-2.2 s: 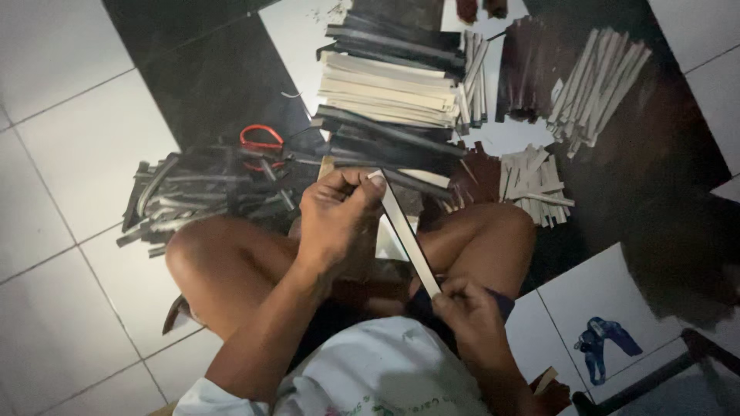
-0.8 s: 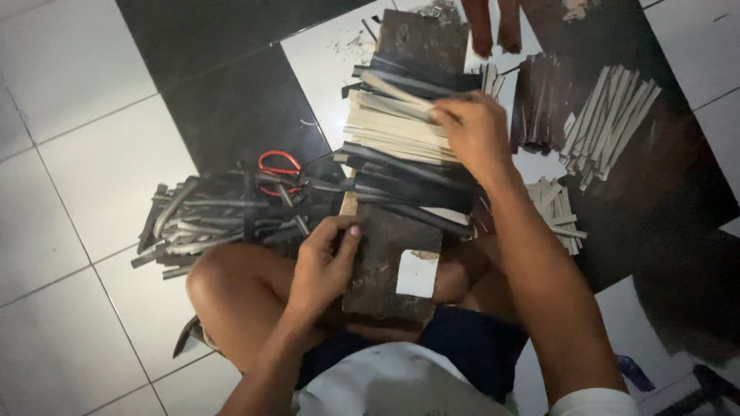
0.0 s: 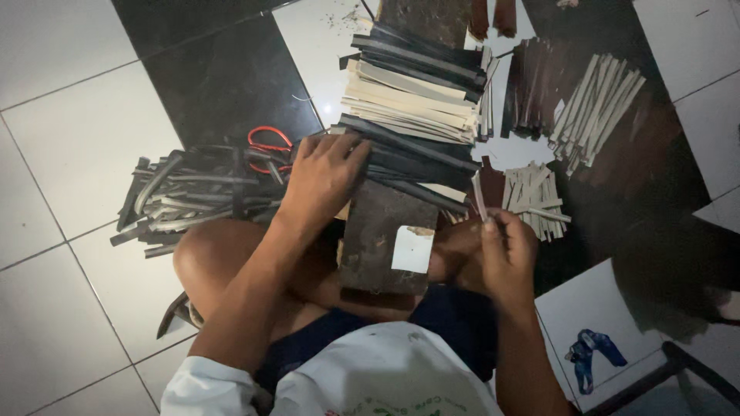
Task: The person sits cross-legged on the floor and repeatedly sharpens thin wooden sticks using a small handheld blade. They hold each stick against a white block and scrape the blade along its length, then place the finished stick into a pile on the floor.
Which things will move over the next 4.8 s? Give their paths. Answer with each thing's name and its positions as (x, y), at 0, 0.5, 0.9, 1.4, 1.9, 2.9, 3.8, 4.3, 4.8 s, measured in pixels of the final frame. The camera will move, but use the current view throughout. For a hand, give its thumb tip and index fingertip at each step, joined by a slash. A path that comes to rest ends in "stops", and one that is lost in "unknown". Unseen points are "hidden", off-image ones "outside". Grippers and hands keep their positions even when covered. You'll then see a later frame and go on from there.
cream strip: (481, 202) (575, 239) (424, 251) (404, 249) (402, 253) (391, 251) (395, 252) (384, 245) (378, 242)
black strip with grey stripe: hidden (481, 243) (393, 242) (392, 249) (394, 253) (386, 253) (394, 255) (384, 241) (379, 239)
left hand: (354, 163)/(365, 142) (433, 246)/(446, 216) (366, 225)/(358, 211) (350, 224)/(351, 216) (359, 230)/(352, 220) (364, 260)/(367, 234) (374, 267)/(380, 242) (364, 264)/(370, 235) (376, 265)/(384, 243)
right hand: (488, 222)/(487, 212) (566, 250)/(571, 243) (433, 262)/(432, 248) (401, 248)/(402, 241) (400, 252)/(403, 247) (393, 252)/(394, 242) (414, 262)/(421, 255) (401, 253)/(410, 249) (418, 264)/(425, 261)

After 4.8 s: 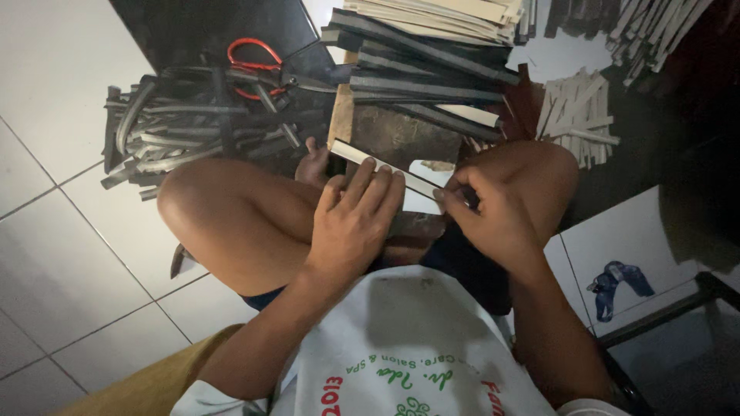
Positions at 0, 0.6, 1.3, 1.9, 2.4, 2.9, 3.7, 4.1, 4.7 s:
cream strip: (391, 172) (382, 169) (383, 169) (388, 171) (389, 171) (396, 172) (384, 168) (388, 153) (417, 192)
black strip with grey stripe: (392, 168) (383, 164) (385, 164) (389, 167) (391, 166) (398, 169) (386, 164) (400, 174) (424, 189)
cream strip: (467, 114) (467, 114) (467, 114) (471, 113) (527, 112) outside hidden hidden hidden
left hand: (390, 200)/(398, 173) (402, 218)/(414, 182) (404, 217)/(420, 184) (424, 230)/(438, 192) (420, 229)/(440, 195) (425, 233)/(447, 195) (411, 220)/(426, 189) (430, 210)/(432, 198) (387, 136)/(383, 151)
right hand: (439, 195)/(448, 191) (431, 191)/(441, 186) (449, 201)/(449, 189) (496, 113)/(509, 104) (616, 138)/(615, 136) (615, 16)/(634, 8) (442, 192)/(451, 183) (446, 202)/(438, 199) (450, 251)/(445, 249)

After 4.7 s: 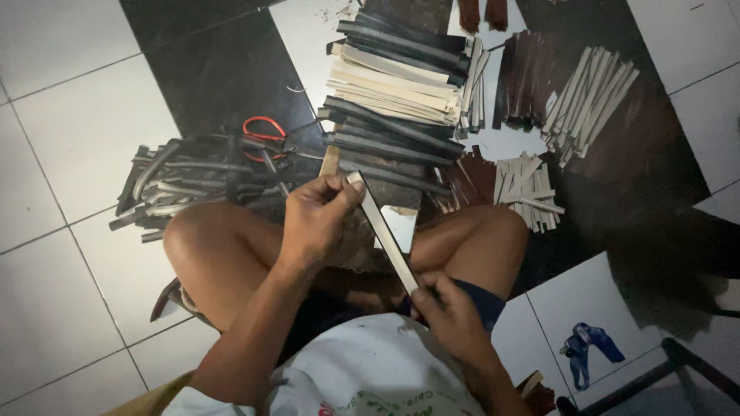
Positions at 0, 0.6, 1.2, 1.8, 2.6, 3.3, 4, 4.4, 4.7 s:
cream strip: (385, 236) (503, 102) hidden hidden hidden hidden hidden hidden hidden
cream strip: hidden hidden (381, 67) (484, 72) (382, 213) (384, 217) (385, 223) (382, 221) (379, 220)
black strip with grey stripe: (393, 177) (399, 183) (396, 186) (375, 207) (372, 217) (377, 221) (382, 228) (381, 216) (379, 216)
left hand: (360, 187)/(357, 199) (387, 206)/(390, 175) (354, 213)/(366, 182) (351, 223)/(369, 198) (335, 202)/(333, 189) (342, 193)/(336, 187) (341, 215)/(349, 203) (350, 233)/(357, 208) (353, 229)/(357, 203)
right hand: (415, 292)/(411, 292) (504, 172)/(504, 170) (399, 77)/(402, 69) (486, 114)/(489, 110) (376, 213)/(380, 211) (382, 218)/(386, 215) (393, 225)/(406, 227) stops

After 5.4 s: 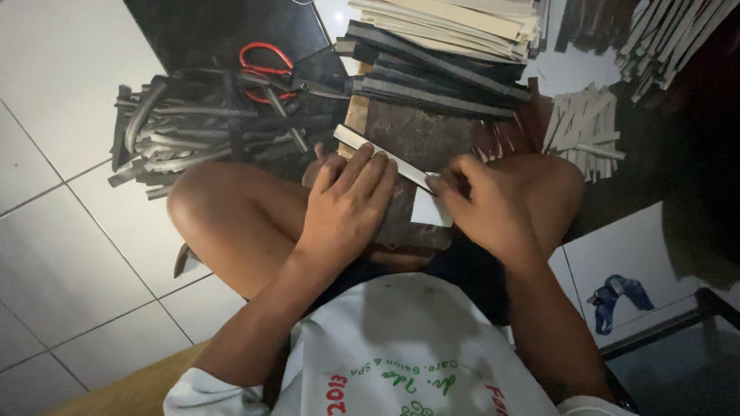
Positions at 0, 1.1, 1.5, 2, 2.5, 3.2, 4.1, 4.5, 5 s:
cream strip: (395, 165) (388, 169) (390, 169) (388, 169) (387, 169) (418, 173) (595, 27) hidden hidden
black strip with grey stripe: (397, 161) (389, 165) (392, 165) (390, 165) (389, 165) (424, 170) hidden hidden hidden
left hand: (392, 191)/(391, 162) (397, 210)/(410, 177) (408, 216)/(424, 186) (419, 227)/(440, 193) (417, 224)/(441, 193) (440, 206)/(439, 206) (409, 135)/(414, 117) (356, 154)/(364, 148) (360, 138)/(363, 128)
right hand: (433, 183)/(448, 180) (440, 199)/(453, 194) (454, 206)/(459, 200) (450, 209)/(463, 212) (446, 202)/(453, 198) (464, 243)/(456, 241) (581, 131)/(574, 125) (569, 31)/(580, 16) outside

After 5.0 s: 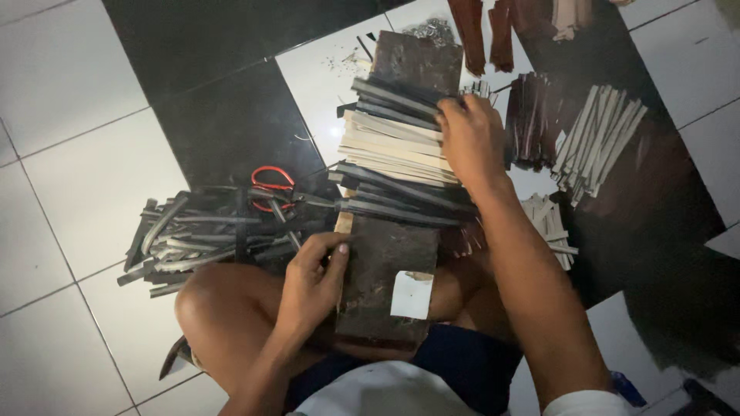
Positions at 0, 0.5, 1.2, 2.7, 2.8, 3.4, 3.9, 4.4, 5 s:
black strip with grey stripe: (405, 102) (397, 183) (398, 265) (393, 276) (393, 277) (404, 285) (397, 283) (384, 269) (384, 270)
cream strip: hidden hidden (394, 127) (402, 271) (403, 272) (407, 280) (399, 277) (385, 273) (382, 274)
left hand: (345, 248)/(347, 239) (345, 246)/(338, 225) (355, 254)/(344, 232) (356, 257)/(349, 243) (356, 257)/(349, 244) (356, 284)/(367, 267) (369, 300)/(379, 269) (367, 299)/(376, 267) (375, 305)/(387, 273)
right hand: (438, 116)/(441, 102) (436, 207)/(433, 197) (405, 142)/(404, 130) (402, 272)/(402, 266) (404, 273)/(409, 266) (412, 280)/(422, 276) (406, 280)/(421, 278) (404, 281)/(415, 275) (419, 284)/(424, 281)

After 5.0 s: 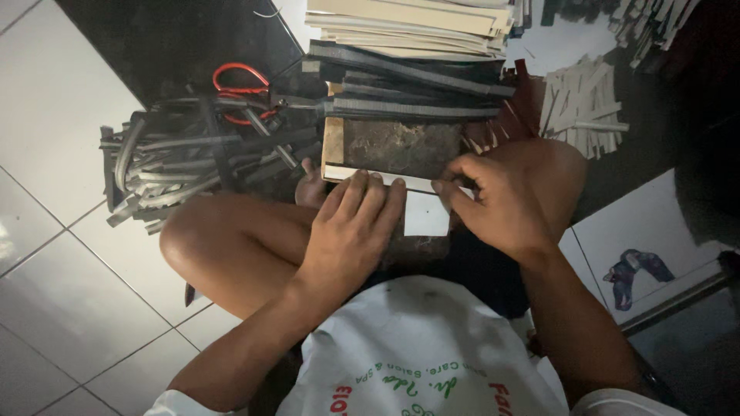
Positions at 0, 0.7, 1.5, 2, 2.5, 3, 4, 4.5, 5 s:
black strip with grey stripe: (392, 174) (373, 174) (371, 176) (375, 176) (376, 174) hidden hidden hidden hidden
cream strip: (391, 180) (374, 179) (371, 182) (374, 182) (375, 180) (390, 179) (524, 91) hidden hidden
left hand: (385, 217)/(396, 179) (389, 219)/(395, 180) (410, 228)/(423, 182) (416, 230)/(434, 187) (416, 232)/(431, 186) (439, 220)/(440, 220) (331, 333)/(316, 270) outside unknown
right hand: (436, 187)/(442, 182) (428, 188)/(437, 173) (442, 188)/(451, 176) (459, 191)/(458, 181) (445, 184)/(452, 177) (457, 230)/(450, 219) (537, 182)/(535, 178) (474, 96)/(482, 73) (431, 126)/(441, 114)

